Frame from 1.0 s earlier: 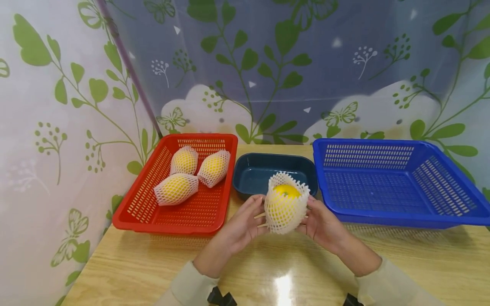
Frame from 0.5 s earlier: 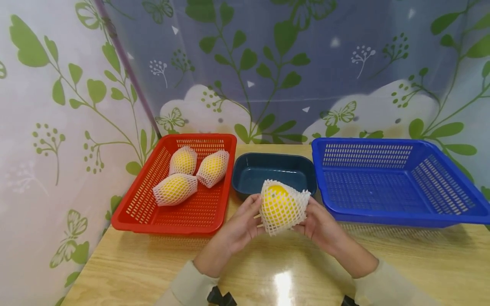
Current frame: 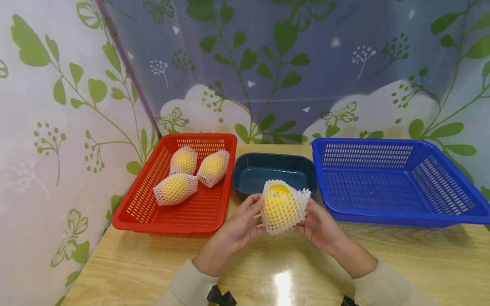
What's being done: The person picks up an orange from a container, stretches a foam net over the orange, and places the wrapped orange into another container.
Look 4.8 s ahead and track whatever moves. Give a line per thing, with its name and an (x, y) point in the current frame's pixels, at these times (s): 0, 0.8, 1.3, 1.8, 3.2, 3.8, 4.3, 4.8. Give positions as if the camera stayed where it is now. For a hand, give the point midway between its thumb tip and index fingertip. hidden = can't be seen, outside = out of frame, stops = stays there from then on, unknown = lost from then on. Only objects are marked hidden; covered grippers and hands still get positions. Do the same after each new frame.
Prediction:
left hand: (264, 195) (266, 200) (264, 196) (264, 197) (264, 199) (264, 198) (269, 195) (277, 206)

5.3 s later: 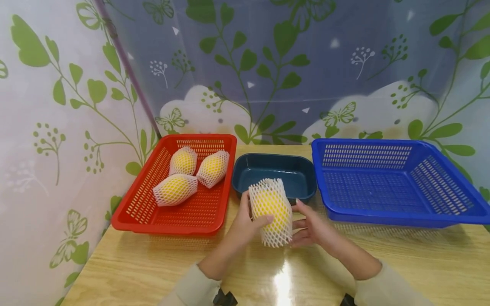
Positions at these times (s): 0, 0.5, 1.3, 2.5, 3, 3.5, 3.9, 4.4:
orange in white foam net: (271, 212) (273, 215) (276, 218) (218, 180) (205, 168) (204, 186) (203, 194) (205, 196)
left hand: (265, 198) (265, 200) (271, 203) (218, 168) (210, 161) (212, 184) (218, 190) (218, 192)
right hand: (288, 202) (283, 202) (282, 206) (242, 184) (220, 197) (217, 202) stops

